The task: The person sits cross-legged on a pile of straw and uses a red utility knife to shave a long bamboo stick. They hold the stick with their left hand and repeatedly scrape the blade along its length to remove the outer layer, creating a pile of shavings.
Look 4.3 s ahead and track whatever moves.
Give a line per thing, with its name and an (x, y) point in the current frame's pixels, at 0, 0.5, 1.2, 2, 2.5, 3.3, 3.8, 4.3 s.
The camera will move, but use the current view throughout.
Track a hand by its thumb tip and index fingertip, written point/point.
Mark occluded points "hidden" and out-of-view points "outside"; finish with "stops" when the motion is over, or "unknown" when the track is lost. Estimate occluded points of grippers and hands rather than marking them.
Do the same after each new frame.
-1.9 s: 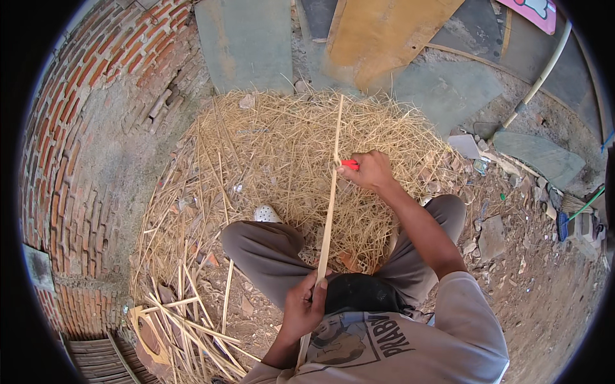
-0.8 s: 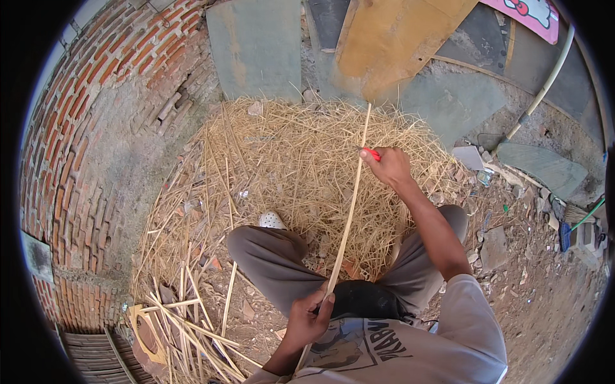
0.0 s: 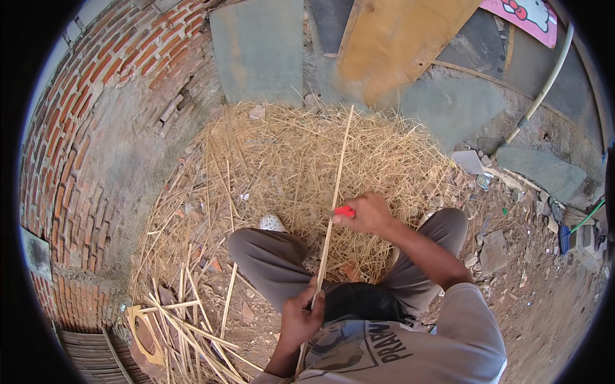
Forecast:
long bamboo stick: (328, 238) (332, 236) (344, 240) (316, 235) (332, 231) (330, 229) (333, 231) (356, 237)
red utility knife: (347, 212) (351, 208) (372, 162) (341, 206) (360, 179) (356, 200) (353, 203) (399, 137)
left hand: (322, 295)/(318, 279) (324, 294)/(323, 280) (328, 305)/(330, 296) (310, 285)/(320, 274) (320, 288)/(329, 279) (319, 287)/(329, 276) (322, 286)/(332, 277) (332, 307)/(341, 297)
right hand: (331, 223)/(354, 214) (338, 218)/(354, 209) (357, 161)/(376, 170) (326, 218)/(349, 207) (342, 190)/(364, 185) (341, 210)/(361, 200) (338, 211)/(358, 199) (380, 134)/(391, 151)

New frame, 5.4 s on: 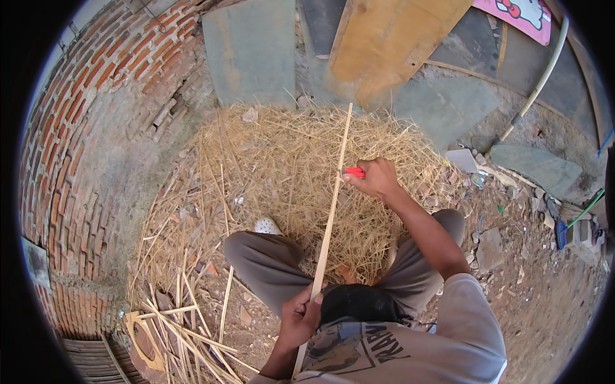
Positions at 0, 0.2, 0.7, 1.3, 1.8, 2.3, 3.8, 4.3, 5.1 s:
long bamboo stick: (327, 237) (341, 240) (321, 237) (331, 237) (338, 238) (323, 233) (321, 241) (321, 240) (343, 245)
red utility knife: (357, 173) (378, 145) (342, 198) (356, 173) (368, 164) (344, 199) (345, 198) (339, 213) (376, 147)
left hand: (319, 296)/(326, 285) (324, 304)/(332, 293) (320, 293)/(321, 276) (322, 300)/(325, 284) (325, 308)/(326, 292) (318, 293)/(317, 277) (314, 301)/(312, 291) (313, 303)/(312, 290) (325, 315)/(328, 303)
right hand: (341, 180)/(365, 177) (360, 145)/(376, 159) (328, 208)/(351, 200) (340, 182)/(362, 179) (353, 163)/(372, 177) (330, 212)/(355, 199) (330, 207)/(353, 201) (326, 222)/(348, 209) (361, 145)/(377, 153)

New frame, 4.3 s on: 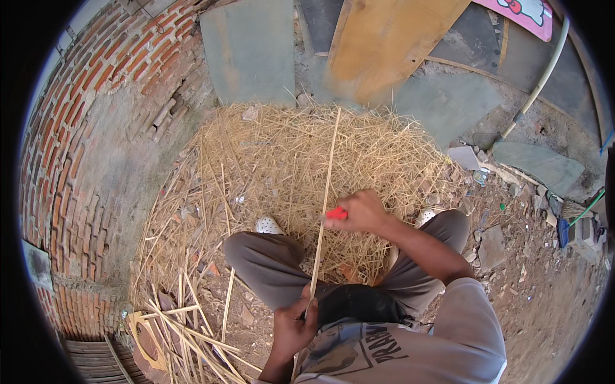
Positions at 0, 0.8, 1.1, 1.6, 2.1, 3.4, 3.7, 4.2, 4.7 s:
long bamboo stick: (320, 242) (342, 246) (349, 249) (318, 251) (312, 238) (339, 236) (328, 233) (332, 225) (333, 231)
red utility knife: (338, 214) (375, 146) (393, 131) (399, 131) (335, 211) (379, 128) (414, 129) (359, 188) (355, 195)
left hand: (313, 304)/(312, 291) (325, 317)/(328, 305) (324, 325)/(327, 313) (308, 326)/(310, 313) (307, 300)/(312, 286) (319, 311)/(328, 300) (317, 301)/(322, 289) (321, 296)/(326, 282) (320, 297)/(328, 284)
right hand: (326, 223)/(348, 210) (360, 145)/(377, 152) (380, 124)/(393, 140) (387, 119)/(396, 145) (321, 220)/(344, 207) (361, 127)/(382, 138) (400, 122)/(411, 141) (344, 198)/(368, 191) (340, 209)/(365, 196)

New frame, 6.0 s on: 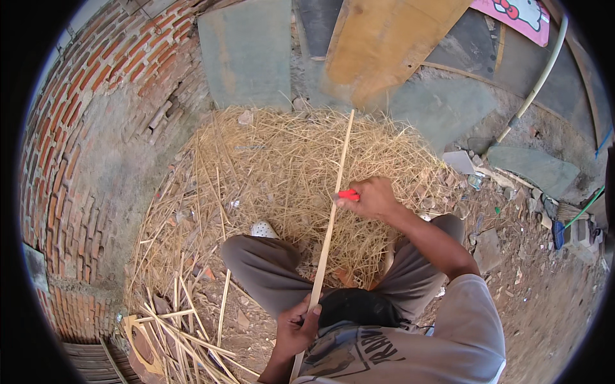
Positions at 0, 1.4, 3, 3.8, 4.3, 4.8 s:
long bamboo stick: (327, 242) (327, 237) (325, 252) (327, 259) (346, 251) (264, 191)
red utility knife: (350, 195) (353, 184) (350, 225) (361, 173) (393, 126) (383, 155)
left hand: (321, 309)/(323, 294) (317, 308)/(317, 293) (313, 311)/(314, 295) (316, 324)/(318, 309) (320, 331)/(323, 313) (267, 213)/(274, 201)
right hand: (337, 201)/(358, 195) (338, 192)/(360, 189) (334, 229)/(355, 222) (341, 187)/(368, 186) (376, 122)/(394, 139) (369, 148)/(384, 167)

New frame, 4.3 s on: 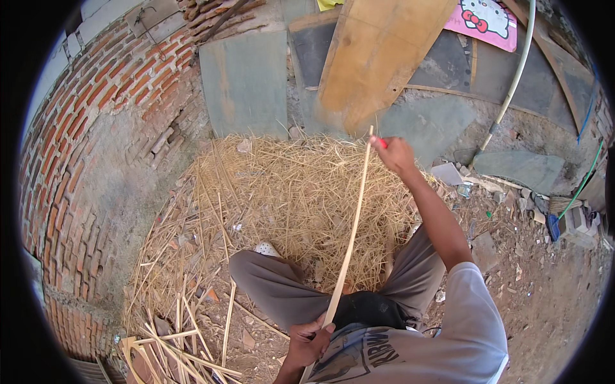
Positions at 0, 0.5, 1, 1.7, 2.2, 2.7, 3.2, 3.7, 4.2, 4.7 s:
long bamboo stick: (350, 250) (274, 201) (240, 153) (281, 222) (345, 225) (357, 225) (329, 226) (330, 229) (327, 243) (334, 248)
red utility knife: (382, 143) (375, 169) (367, 175) (374, 175) (391, 161) (385, 165) (348, 210) (344, 213) (343, 210) (354, 183)
left hand: (332, 327)/(333, 309) (278, 220)/(283, 211) (254, 155)/(254, 150) (328, 184)/(328, 182) (396, 267)/(393, 250) (345, 251)/(356, 247) (331, 239)/(334, 233) (331, 242)/(334, 235) (327, 257)/(332, 254) (333, 266)/(337, 261)
right hand: (368, 139)/(384, 155) (362, 164)/(377, 180) (354, 177)/(366, 183) (361, 165)/(355, 176) (381, 148)/(384, 160) (377, 151)/(377, 165) (340, 221)/(355, 210) (334, 223)/(356, 214) (334, 220)/(353, 211) (344, 189)/(363, 189)

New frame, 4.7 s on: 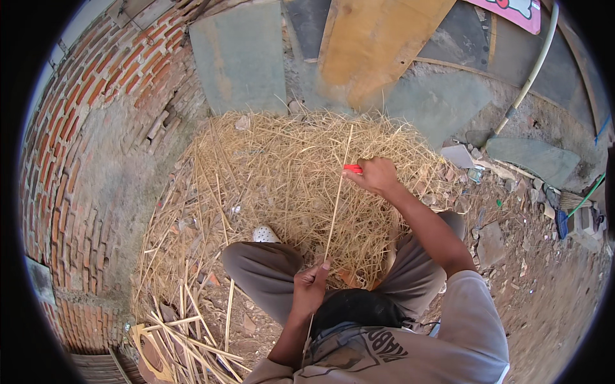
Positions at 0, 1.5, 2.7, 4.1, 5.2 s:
long bamboo stick: (329, 245) (311, 229) (333, 234) (347, 249) (324, 235)
red utility knife: (354, 169) (328, 216) (409, 136) (393, 130) (349, 180)
left hand: (326, 265)/(332, 259) (314, 246)/(318, 236) (328, 259)/(335, 251) (340, 283)/(342, 275) (322, 252)/(332, 247)
right hand: (341, 177)/(363, 176) (319, 231)/(343, 212) (398, 129)/(412, 145) (390, 126)/(404, 133) (330, 185)/(340, 194)

